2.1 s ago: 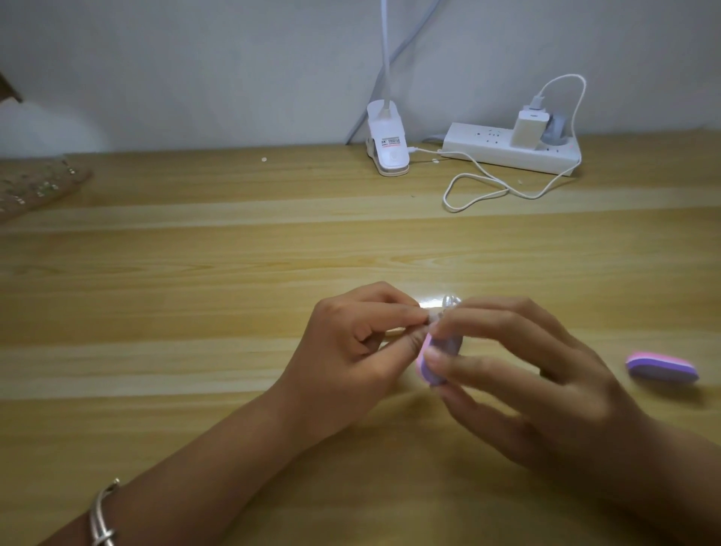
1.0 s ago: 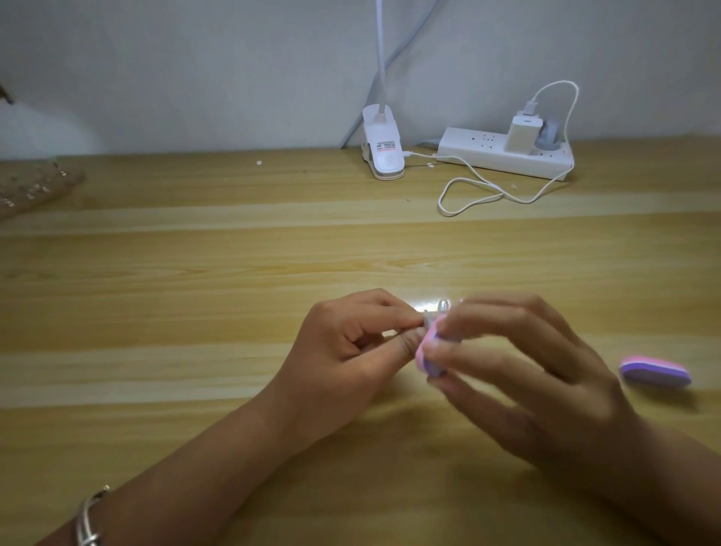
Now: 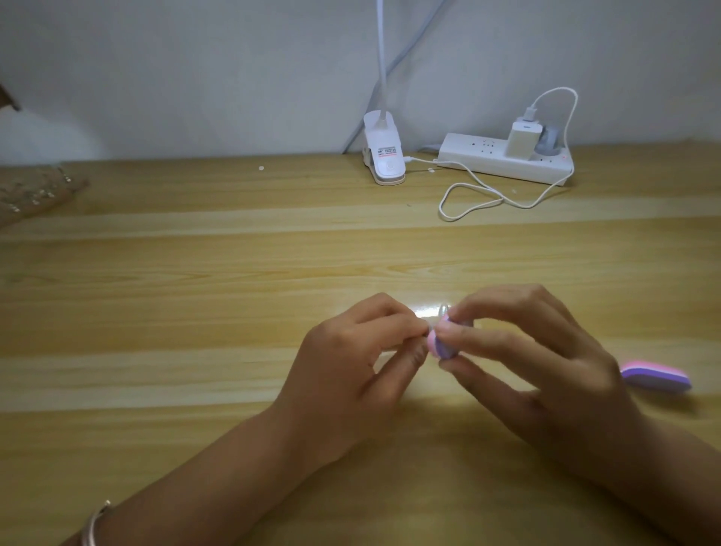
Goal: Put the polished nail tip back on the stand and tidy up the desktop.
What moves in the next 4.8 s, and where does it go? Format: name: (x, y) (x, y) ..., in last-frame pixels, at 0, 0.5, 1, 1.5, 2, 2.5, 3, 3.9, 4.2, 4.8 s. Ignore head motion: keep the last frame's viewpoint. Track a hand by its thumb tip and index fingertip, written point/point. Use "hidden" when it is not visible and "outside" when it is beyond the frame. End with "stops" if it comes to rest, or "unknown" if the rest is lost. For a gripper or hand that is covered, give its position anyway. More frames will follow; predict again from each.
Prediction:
pink and purple nail buffer: (446, 340) (458, 328) (446, 349) (441, 343) (438, 355) (471, 309) (445, 337) (451, 337) (455, 326) (450, 332)
left hand: (425, 334)/(434, 331) (427, 338)/(431, 339) (428, 344)/(437, 343) (428, 336)/(439, 333) (424, 348)/(437, 346) (434, 347)/(445, 346) (423, 337)/(436, 334) (432, 334)/(442, 349) (431, 330)/(441, 353) (420, 334)/(425, 376)
right hand: (450, 339)/(446, 316) (465, 326)/(459, 305) (458, 346)/(439, 326) (455, 340)/(435, 320) (461, 344)/(437, 326) (489, 310)/(467, 290) (470, 329)/(443, 313) (475, 330)/(449, 312) (474, 323)/(454, 308) (475, 329)/(454, 309)

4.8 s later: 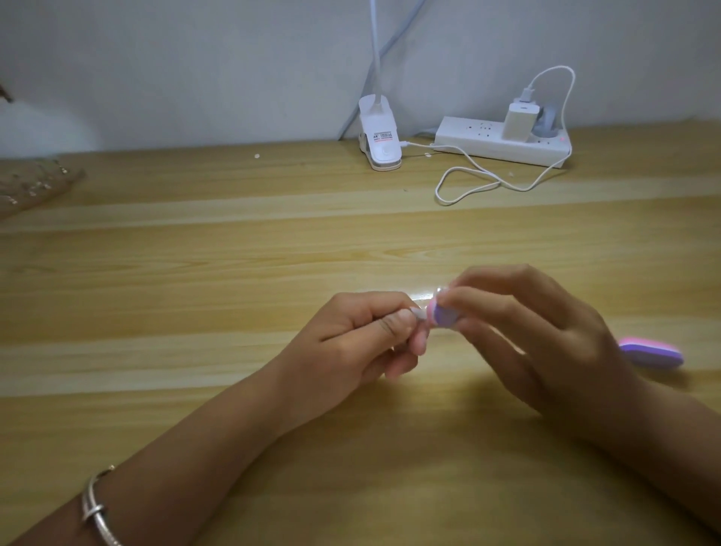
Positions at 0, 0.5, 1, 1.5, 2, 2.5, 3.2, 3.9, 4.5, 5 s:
pink and purple nail buffer: (444, 311) (424, 345) (447, 337) (457, 310) (431, 340) (415, 364) (469, 296) (498, 327) (499, 332) (498, 311)
translucent nail tip on small holder: (418, 313) (418, 320) (421, 324) (423, 329) (413, 324) (414, 329) (423, 324) (437, 336) (437, 331) (440, 326)
left hand: (414, 313)/(419, 353) (418, 318)/(417, 356) (419, 325)/(415, 365) (419, 326)/(409, 364) (418, 325)/(402, 361) (418, 329)/(405, 364) (418, 322)/(410, 362) (429, 332)/(430, 367) (433, 329)/(444, 347) (433, 327)/(439, 330)
right hand: (468, 308)/(448, 289) (451, 332)/(426, 318) (462, 325)/(436, 305) (472, 309)/(457, 294) (454, 328)/(431, 316) (443, 341)/(420, 328) (476, 300)/(461, 279) (454, 334)/(447, 331) (452, 327)/(446, 328) (466, 327)/(453, 307)

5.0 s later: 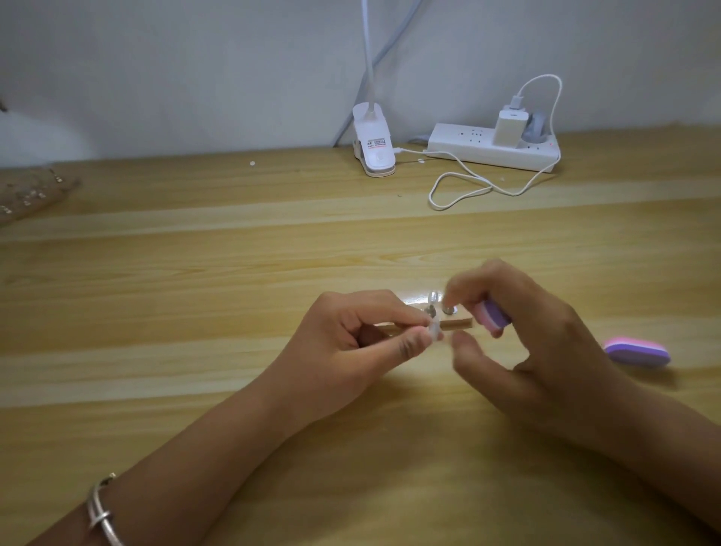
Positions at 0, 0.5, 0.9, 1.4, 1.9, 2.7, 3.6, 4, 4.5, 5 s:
pink and purple nail buffer: (490, 314) (442, 314) (438, 322) (444, 321) (424, 350) (436, 322) (421, 325) (455, 290) (428, 335) (417, 353)
translucent nail tip on small holder: (435, 330) (427, 326) hidden hidden hidden hidden hidden (426, 320) (422, 311) (422, 309)
left hand: (427, 331)/(434, 334) (421, 326)/(431, 328) (420, 328)/(431, 316) (422, 326)/(429, 316) (416, 328)/(427, 308) (420, 324)/(428, 313) (421, 325)/(431, 316) (422, 324)/(433, 321) (421, 318)/(435, 306) (415, 315)/(437, 314)
right hand: (460, 330)/(446, 310) (455, 320)/(432, 286) (443, 329)/(433, 298) (459, 322)/(443, 302) (444, 343)/(421, 325) (456, 319)/(436, 302) (455, 322)/(427, 296) (471, 297)/(457, 267) (462, 322)/(433, 302) (453, 333)/(422, 316)

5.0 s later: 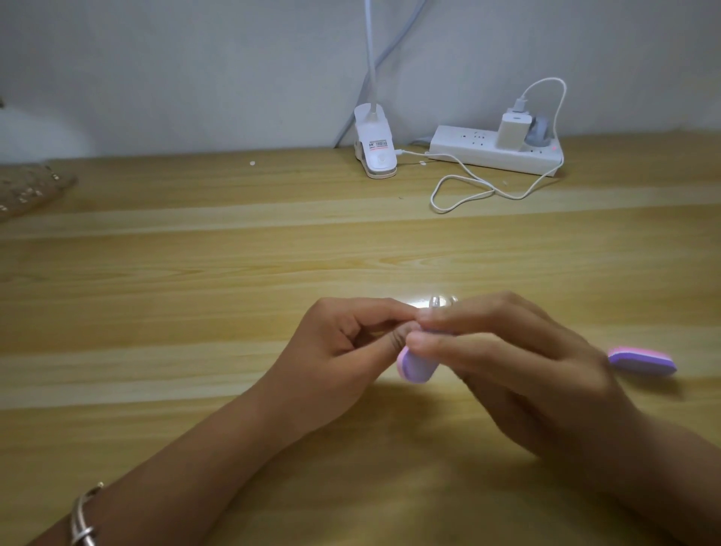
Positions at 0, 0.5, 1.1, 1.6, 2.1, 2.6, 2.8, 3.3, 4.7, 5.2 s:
pink and purple nail buffer: (418, 360) (445, 321) (452, 337) (470, 504) (454, 328) (438, 335) (426, 356) (458, 319) (430, 357) (455, 313)
translucent nail tip on small holder: (424, 314) (423, 316) (420, 312) (416, 312) (426, 327) (423, 320) (427, 324) stops
left hand: (417, 321)/(438, 320) (417, 314)/(436, 324) (414, 310)/(427, 322) (413, 305)/(423, 324) (419, 334)/(430, 341) (418, 333)/(433, 330) (419, 332)/(436, 331) (424, 322)/(431, 335) (416, 322)/(431, 334) (419, 321)/(429, 333)
right hand: (455, 340)/(423, 322) (471, 316)/(446, 295) (477, 317)/(452, 307) (493, 530)/(436, 462) (458, 341)/(447, 313) (465, 330)/(438, 314) (453, 344)/(429, 328) (474, 316)/(459, 302) (455, 341)/(434, 328) (476, 314)/(457, 293)

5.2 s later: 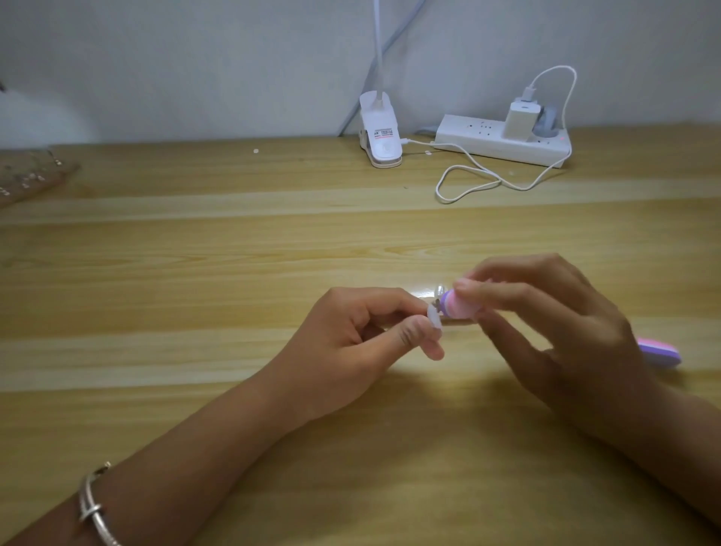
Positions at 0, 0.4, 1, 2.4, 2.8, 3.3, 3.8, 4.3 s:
pink and purple nail buffer: (461, 302) (431, 339) (423, 352) (462, 305) (431, 337) (449, 315) (445, 324) (447, 321)
left hand: (424, 308)/(435, 321) (430, 322)/(442, 307) (424, 322)/(438, 308) (418, 310)/(436, 337) (418, 314)/(428, 354) (418, 321)/(401, 363) (419, 314)/(404, 356) (419, 314)/(405, 354)
right hand: (482, 303)/(463, 281) (467, 326)/(435, 305) (460, 334)/(428, 317) (479, 305)/(470, 285) (459, 326)/(440, 309) (480, 307)/(453, 293) (474, 316)/(450, 295) (474, 313)/(456, 295)

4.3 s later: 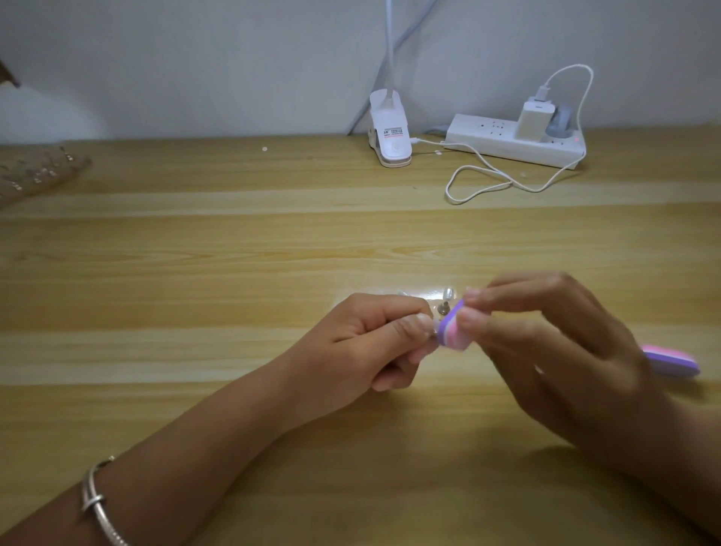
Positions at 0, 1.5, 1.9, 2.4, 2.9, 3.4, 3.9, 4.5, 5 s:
pink and purple nail buffer: (456, 325) (459, 318) (438, 350) (462, 320) (456, 339) (446, 344) (455, 339) (481, 300) (440, 365)
left hand: (427, 317)/(413, 359) (436, 316)/(439, 343) (435, 317)/(449, 333) (442, 329)/(446, 342) (439, 342)/(447, 339) (433, 330)/(450, 321) (434, 324)/(446, 328) (434, 315)/(444, 333) (433, 317)/(445, 332)
right hand: (484, 317)/(466, 299) (482, 320)/(462, 291) (465, 341)/(438, 321) (484, 321)/(466, 303) (484, 331)/(459, 307) (488, 332)/(453, 315) (487, 331)/(455, 322) (501, 301)/(486, 293) (469, 350)/(449, 339)

